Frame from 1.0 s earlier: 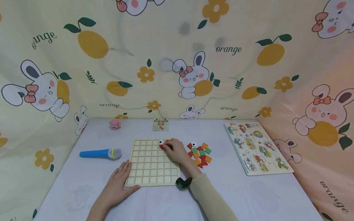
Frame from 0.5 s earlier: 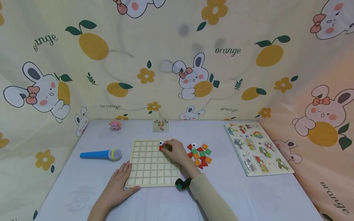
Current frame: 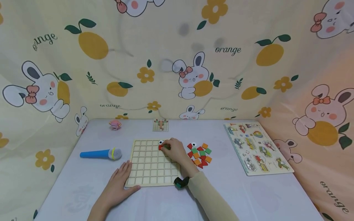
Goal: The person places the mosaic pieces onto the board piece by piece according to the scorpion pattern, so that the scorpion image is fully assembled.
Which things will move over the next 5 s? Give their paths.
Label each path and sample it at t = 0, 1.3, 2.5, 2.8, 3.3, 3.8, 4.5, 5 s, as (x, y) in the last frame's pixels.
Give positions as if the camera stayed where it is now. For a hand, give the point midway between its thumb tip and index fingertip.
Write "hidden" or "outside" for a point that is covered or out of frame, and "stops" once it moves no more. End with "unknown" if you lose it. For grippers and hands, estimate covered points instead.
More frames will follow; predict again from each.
round white eye mosaic piece: (194, 145) hidden (194, 141) (194, 142) (193, 139) (193, 139) (180, 133) (162, 136)
right hand: (164, 147) (176, 139) (197, 141) (197, 140) (195, 140) (195, 139) (182, 134) (164, 137)

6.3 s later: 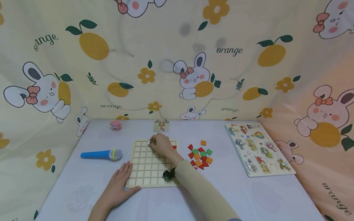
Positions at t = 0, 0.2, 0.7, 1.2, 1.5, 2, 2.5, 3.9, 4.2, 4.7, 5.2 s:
red quarter-circle mosaic piece: (190, 147) (190, 147) (190, 147) (190, 147) (190, 147) (191, 147) (190, 145) (177, 143) (171, 143) (156, 144) (151, 149)
right hand: (152, 143) (152, 143) (159, 139) (184, 137) (197, 140) (194, 147) (193, 146) (181, 143) (175, 143) (161, 144) (155, 148)

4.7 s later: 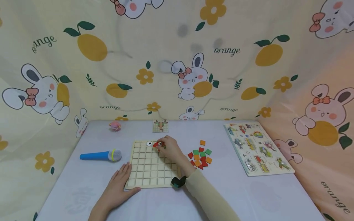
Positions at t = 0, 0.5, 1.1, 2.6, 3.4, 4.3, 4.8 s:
red quarter-circle mosaic piece: (155, 145) (150, 149) stops
right hand: (160, 145) (154, 148) (153, 149) (158, 145) (195, 140) (213, 149) (211, 146)

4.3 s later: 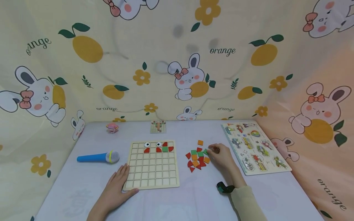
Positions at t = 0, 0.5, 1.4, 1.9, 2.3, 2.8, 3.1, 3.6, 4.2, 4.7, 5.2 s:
red quarter-circle mosaic piece: (199, 149) (199, 149) (198, 150) (198, 147) (198, 147) (188, 139) (173, 138) (154, 142) (144, 144) (142, 145) (140, 145)
right hand: (211, 149) (208, 146) (202, 149) (201, 147) (201, 147) (192, 140) (178, 138) (159, 142) (148, 144) (146, 147) (143, 146)

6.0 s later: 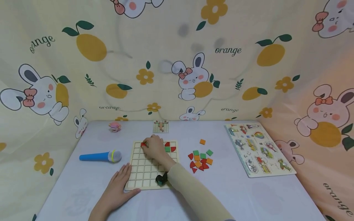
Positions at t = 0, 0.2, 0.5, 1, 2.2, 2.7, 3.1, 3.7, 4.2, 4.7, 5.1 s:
green square mosaic piece: (210, 153) (210, 153) (210, 153) (210, 153) (210, 153) (210, 153) (210, 153) (209, 152) (210, 151) (195, 144) (177, 144)
right hand: (146, 145) (146, 144) (145, 144) (145, 144) (190, 135) (208, 140) (214, 144) (214, 152) (214, 151) (200, 145) (181, 144)

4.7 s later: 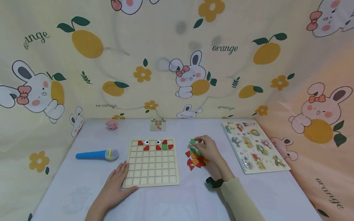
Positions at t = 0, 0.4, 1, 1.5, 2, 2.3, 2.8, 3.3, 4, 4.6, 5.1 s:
green square mosaic piece: (192, 142) (174, 142) (156, 143) (145, 145) (141, 148) stops
right hand: (197, 143) (179, 142) (159, 143) (149, 145) (145, 147) (145, 147) (145, 148) (148, 143) (187, 137) (195, 149) (192, 155)

